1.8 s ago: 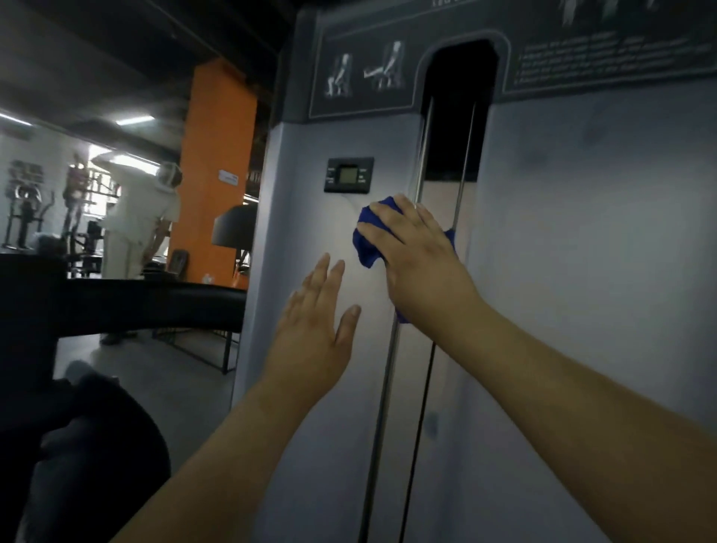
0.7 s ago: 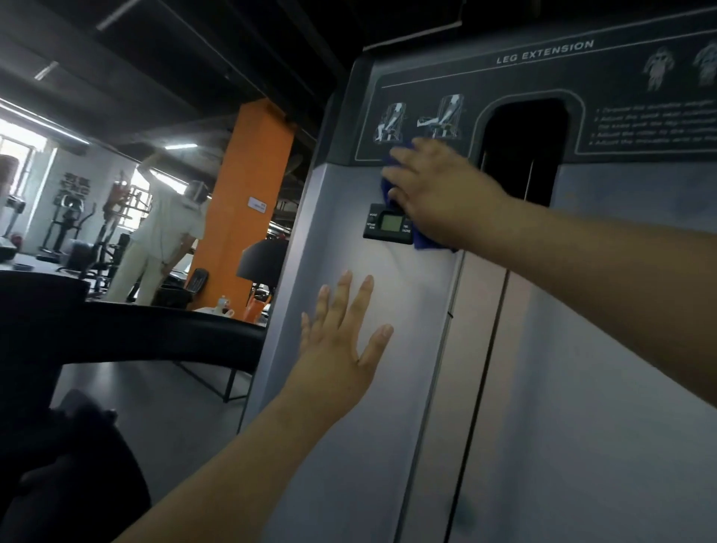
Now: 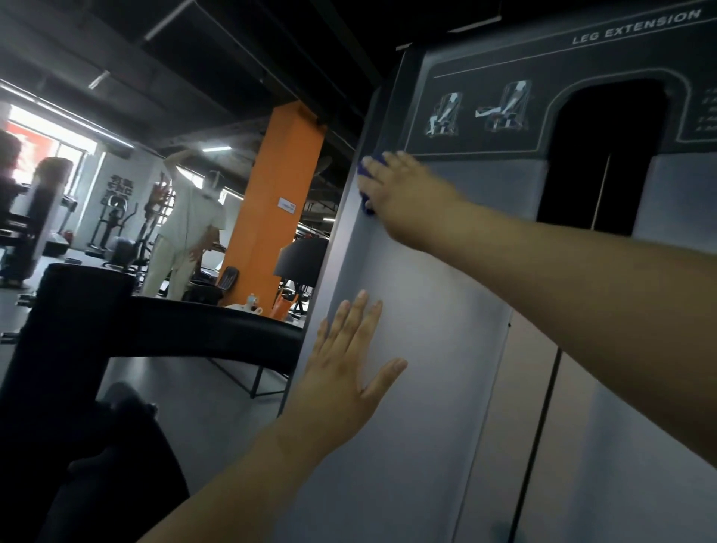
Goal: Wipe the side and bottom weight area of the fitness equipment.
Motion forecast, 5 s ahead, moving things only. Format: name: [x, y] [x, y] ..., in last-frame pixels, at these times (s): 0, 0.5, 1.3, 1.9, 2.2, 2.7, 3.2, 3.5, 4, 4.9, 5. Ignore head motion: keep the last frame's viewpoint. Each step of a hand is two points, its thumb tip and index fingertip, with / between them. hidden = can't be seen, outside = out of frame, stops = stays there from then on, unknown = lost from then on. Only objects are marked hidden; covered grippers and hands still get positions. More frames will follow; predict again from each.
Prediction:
blue cleaning cloth: [370, 196] [332, 242] [352, 253] [390, 283] [404, 291] [413, 294] [410, 330] [416, 330] [397, 387] [370, 385] [379, 342]
left hand: [399, 360]/[375, 298] [392, 364]/[372, 304] [380, 377]/[365, 321] [358, 374]/[358, 327] [354, 381]/[354, 332] [357, 385]/[354, 334] [357, 385]/[354, 334] [355, 386]/[353, 335] [355, 385]/[353, 334] [336, 366]/[344, 327] [335, 365]/[337, 321]
right hand: [380, 210]/[356, 171] [341, 258]/[322, 241] [362, 271]/[324, 240] [395, 309]/[367, 276] [408, 318]/[383, 282] [416, 313]/[394, 284] [422, 360]/[390, 325] [429, 361]/[398, 321] [421, 411]/[385, 378] [388, 411]/[355, 373] [387, 370]/[359, 330]

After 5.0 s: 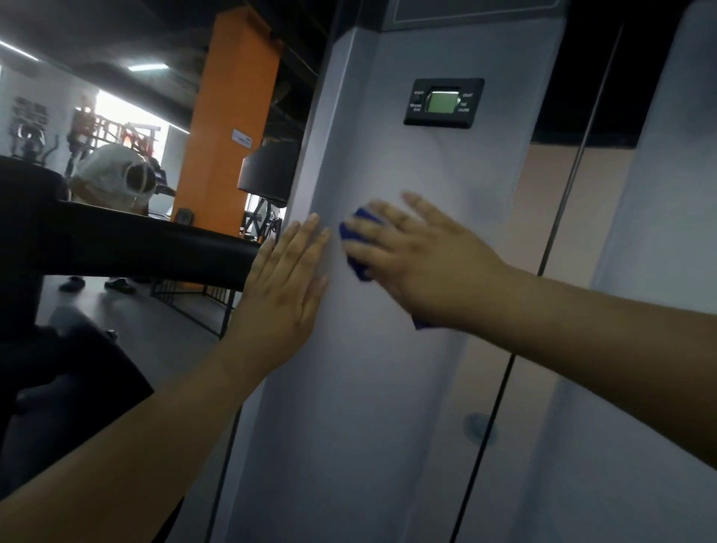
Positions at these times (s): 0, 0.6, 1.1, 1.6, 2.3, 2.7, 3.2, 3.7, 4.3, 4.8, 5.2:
blue cleaning cloth: [367, 246] [355, 272] [354, 297] [327, 409] [320, 374] [309, 394] [280, 389] [251, 411] [284, 433] [312, 451] [317, 496]
left hand: [319, 273]/[319, 227] [322, 277]/[320, 229] [319, 278]/[320, 232] [337, 292]/[339, 243] [340, 296]/[356, 259] [344, 298]/[362, 260] [345, 297]/[361, 260] [345, 297]/[360, 260] [344, 298]/[358, 260] [361, 316]/[375, 277] [381, 366]/[394, 317]
right hand: [376, 275]/[345, 233] [379, 296]/[341, 261] [378, 326]/[354, 291] [352, 430]/[334, 411] [343, 403]/[323, 375] [329, 423]/[315, 400] [303, 418]/[288, 390] [273, 421]/[263, 408] [255, 428]/[255, 429] [317, 481]/[302, 446] [318, 534]/[308, 495]

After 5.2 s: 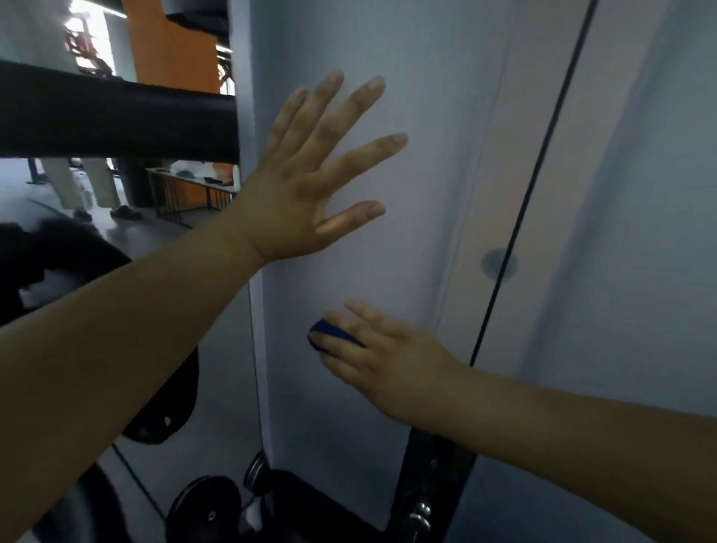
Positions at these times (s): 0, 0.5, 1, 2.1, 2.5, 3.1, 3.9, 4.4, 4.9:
blue cleaning cloth: [336, 338] [334, 336] [325, 400] [317, 445] [307, 461] [318, 499] outside [337, 497] [339, 445]
left hand: [377, 197]/[383, 131] [393, 226]/[393, 136] [408, 312]/[389, 223] [349, 401]/[341, 346] [340, 410]/[333, 358] [328, 418]/[327, 370] [320, 424]/[324, 376] [317, 423]/[325, 381] [314, 423]/[310, 377]
right hand: [342, 367]/[328, 339] [343, 364]/[322, 333] [331, 428]/[305, 403] [332, 483]/[322, 453] [310, 497]/[287, 467] outside/[303, 527] outside [355, 524]/[316, 497] [337, 426]/[331, 413]

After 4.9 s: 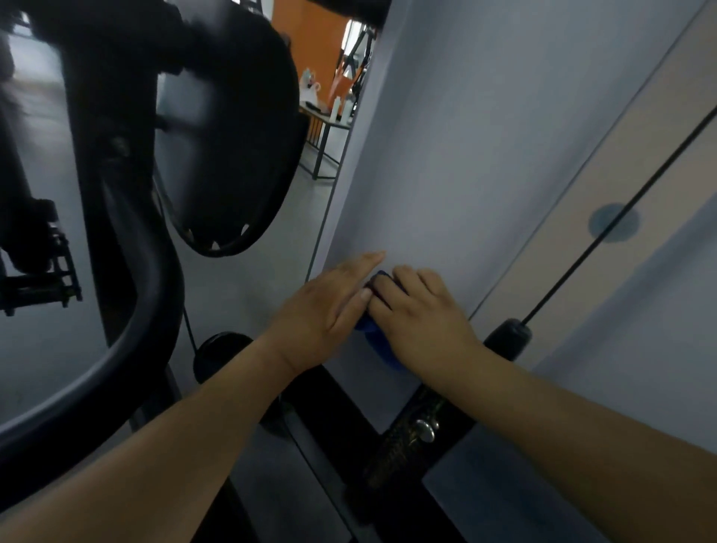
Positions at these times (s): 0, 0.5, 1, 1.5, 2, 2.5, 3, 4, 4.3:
blue cleaning cloth: [379, 327] [388, 289] [422, 281] [407, 257] [379, 253] [341, 287] [332, 271] [304, 327] [315, 319]
left hand: [368, 288]/[377, 251] [401, 298]/[388, 223] [418, 303]/[429, 259] [440, 269]/[423, 223] [396, 258]/[366, 222] [361, 285]/[328, 260] [345, 264]/[315, 246] [317, 328]/[298, 312] [321, 319]/[301, 300]
right hand: [384, 308]/[381, 297] [391, 290]/[391, 244] [454, 255]/[440, 213] [471, 239]/[454, 193] [463, 243]/[446, 200] [439, 253]/[426, 207] [413, 256]/[402, 214] [409, 254]/[402, 213] [406, 257]/[399, 214]

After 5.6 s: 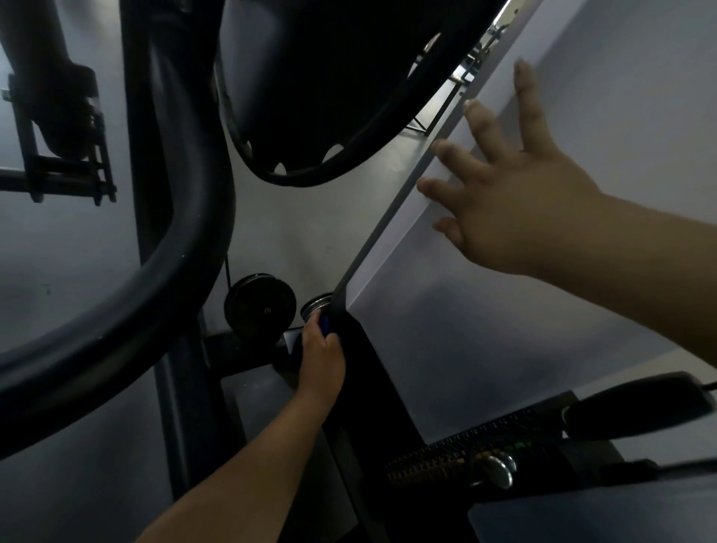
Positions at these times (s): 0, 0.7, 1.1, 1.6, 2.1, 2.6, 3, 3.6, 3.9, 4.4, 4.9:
blue cleaning cloth: [325, 325] [365, 250] [369, 246] [439, 200] [469, 156] [554, 100] outside outside outside [520, 383] [439, 425]
left hand: [334, 336]/[325, 310] [367, 254]/[369, 236] [373, 245]/[373, 228] [435, 203]/[428, 163] [483, 155]/[458, 115] [568, 104]/[540, 37] outside outside outside [502, 414]/[536, 363] [415, 454]/[456, 418]
right hand: [436, 222]/[430, 172] [436, 220]/[424, 175] [439, 223]/[426, 172] [469, 206]/[462, 138] [586, 166]/[596, 66] [681, 195]/[699, 94] outside outside outside outside [658, 493]/[644, 445]

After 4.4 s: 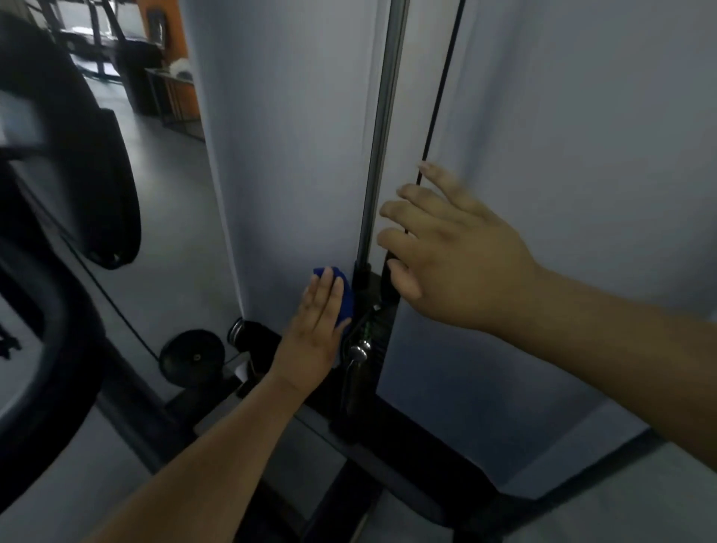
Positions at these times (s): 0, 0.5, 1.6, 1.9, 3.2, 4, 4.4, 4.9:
blue cleaning cloth: [336, 296] [331, 352] [274, 388] [272, 389] [298, 415] [342, 434] [335, 440] [351, 468]
left hand: [344, 320]/[330, 279] [331, 381]/[332, 341] [283, 406]/[267, 378] [274, 415]/[263, 378] [305, 429]/[290, 394] [336, 463]/[341, 421] [336, 473]/[346, 425] [366, 496]/[372, 456]
right hand: [404, 247]/[401, 235] [376, 306]/[374, 287] [328, 416]/[326, 410] [332, 469]/[317, 441] [332, 479]/[316, 438] [381, 519]/[367, 470] [398, 537]/[383, 486] outside/[396, 499]

